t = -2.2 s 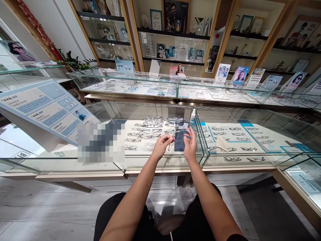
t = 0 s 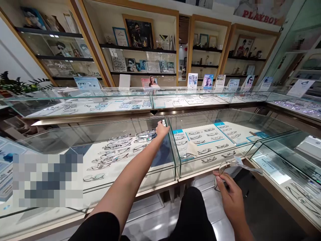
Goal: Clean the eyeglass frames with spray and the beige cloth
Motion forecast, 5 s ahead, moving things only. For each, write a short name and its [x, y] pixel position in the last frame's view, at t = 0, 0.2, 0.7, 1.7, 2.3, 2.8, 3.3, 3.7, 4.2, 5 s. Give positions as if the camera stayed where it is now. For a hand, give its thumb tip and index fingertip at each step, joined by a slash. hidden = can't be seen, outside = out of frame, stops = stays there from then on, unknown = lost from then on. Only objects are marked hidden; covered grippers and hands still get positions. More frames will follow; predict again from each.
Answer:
thin gold-rimmed eyeglasses: [225, 171] [230, 175] [204, 167] [120, 210] [140, 193] [149, 190] [185, 175] [204, 175] [222, 192] [167, 188]
small white spray bottle: [165, 125] [166, 124] [157, 145] [116, 197] [127, 206] [83, 175] [60, 174] [57, 180] stops
beige cloth: [192, 149] [192, 149] [192, 149] [192, 149] [192, 149] [192, 149] [192, 149] [192, 149] [192, 148] [133, 173]
right hand: [217, 179]/[213, 175] [222, 184]/[218, 178] [202, 175]/[198, 171] [119, 208]/[115, 218] [139, 188]/[136, 193] [151, 188]/[146, 194] [187, 176]/[184, 179] [208, 175]/[205, 176] [221, 192]/[216, 193] [167, 185]/[164, 189]

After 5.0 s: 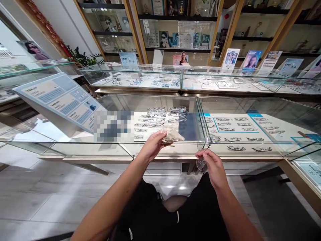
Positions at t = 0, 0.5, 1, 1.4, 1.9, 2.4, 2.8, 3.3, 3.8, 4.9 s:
thin gold-rimmed eyeglasses: [204, 155] [187, 157] [182, 151] [181, 155] [177, 156] [179, 156] [179, 157] [178, 157] [184, 144] [182, 144]
beige cloth: [172, 136] [171, 147] [178, 143] [177, 146] [176, 148] [176, 145] [175, 149] [173, 150] [180, 160] [178, 158]
left hand: [168, 132]/[170, 133] [171, 133]/[168, 138] [176, 138]/[176, 144] [181, 145]/[180, 145] [175, 138]/[176, 148] [181, 147]/[180, 147] [176, 141]/[177, 151] [174, 138]/[177, 149] [180, 151]/[185, 157] [183, 155]/[185, 151]
right hand: [204, 152]/[200, 155] [185, 154]/[181, 161] [181, 149]/[177, 155] [179, 152]/[174, 158] [174, 156]/[171, 163] [178, 154]/[174, 160] [178, 157]/[174, 164] [178, 155]/[174, 162] [184, 145]/[180, 147] [182, 146]/[180, 148]

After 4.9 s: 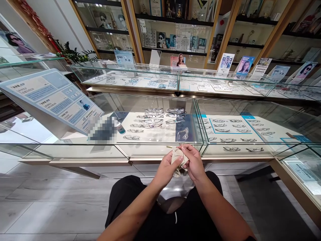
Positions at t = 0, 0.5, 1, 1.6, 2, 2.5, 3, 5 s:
thin gold-rimmed eyeglasses: [182, 145] [183, 146] [183, 146] [183, 146] [180, 145] [179, 145] [181, 145] [190, 154]
beige cloth: [179, 159] [177, 162] [179, 162] [180, 161] [175, 163] [176, 161] [178, 160] [102, 129]
left hand: [184, 156]/[185, 152] [180, 149]/[184, 150] [182, 153]/[185, 152] [181, 153]/[185, 153] [178, 149]/[183, 153] [179, 151]/[183, 151] [181, 154]/[184, 151] [137, 138]/[131, 121]
right hand: [182, 147]/[180, 149] [180, 151]/[180, 150] [184, 147]/[181, 150] [183, 147]/[181, 150] [180, 148]/[178, 152] [179, 147]/[176, 150] [181, 148]/[178, 151] [191, 152]/[192, 159]

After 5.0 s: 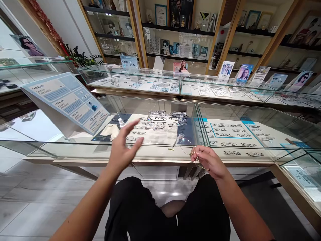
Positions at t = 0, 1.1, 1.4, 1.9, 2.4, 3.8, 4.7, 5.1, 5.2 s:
thin gold-rimmed eyeglasses: [193, 154] [175, 66] [175, 67] [175, 68] stops
left hand: [144, 137]/[139, 122] [167, 65]/[160, 55] [169, 69]/[162, 60] [170, 71]/[164, 62] [171, 72]/[165, 62] stops
right hand: [195, 151]/[195, 159] [182, 74]/[190, 59] [181, 72]/[188, 66] [183, 73]/[188, 68] [182, 75]/[188, 70] [184, 73]/[189, 66] stops

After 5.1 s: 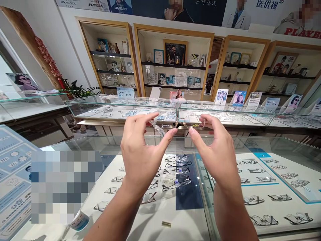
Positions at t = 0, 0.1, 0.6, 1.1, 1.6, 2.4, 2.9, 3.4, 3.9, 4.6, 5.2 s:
thin gold-rimmed eyeglasses: [178, 123] [178, 123] [178, 121] [178, 122] [181, 125] [175, 131] [175, 129] [177, 126] [182, 186] [183, 218] [188, 193]
left hand: [174, 128]/[161, 115] [174, 129]/[161, 116] [169, 126]/[157, 114] [170, 127]/[159, 114] [173, 129]/[162, 115] [177, 137]/[173, 121] [176, 138]/[172, 115] [176, 142]/[177, 146] [187, 204]/[186, 200] [180, 231]/[176, 230] [183, 200]/[182, 199]
right hand: [193, 129]/[199, 115] [193, 130]/[198, 115] [204, 120]/[202, 118] [204, 120]/[199, 119] [207, 122]/[199, 117] [185, 133]/[183, 138] [182, 134]/[180, 138] [186, 132]/[183, 135] [191, 202]/[183, 201] [220, 211]/[226, 223] [219, 208]/[231, 228]

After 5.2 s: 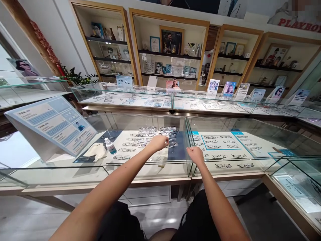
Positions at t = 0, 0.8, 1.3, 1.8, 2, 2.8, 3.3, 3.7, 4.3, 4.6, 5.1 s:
black-rimmed eyeglasses: hidden hidden hidden [171, 130] [170, 123] [167, 122] [168, 122] [168, 121] [168, 122] [168, 122] [164, 123]
left hand: [167, 144]/[167, 145] [167, 143]/[166, 144] [165, 136]/[165, 138] [171, 132]/[168, 134] [171, 122]/[169, 124] [168, 122]/[165, 124] [168, 123]/[165, 124] [169, 122]/[166, 124] [168, 121]/[165, 123] [167, 121]/[165, 123] [162, 118]/[160, 120]
right hand: [188, 148]/[192, 155] [187, 148]/[190, 156] [187, 148]/[189, 155] [187, 147]/[190, 153] [180, 133]/[185, 138] unknown

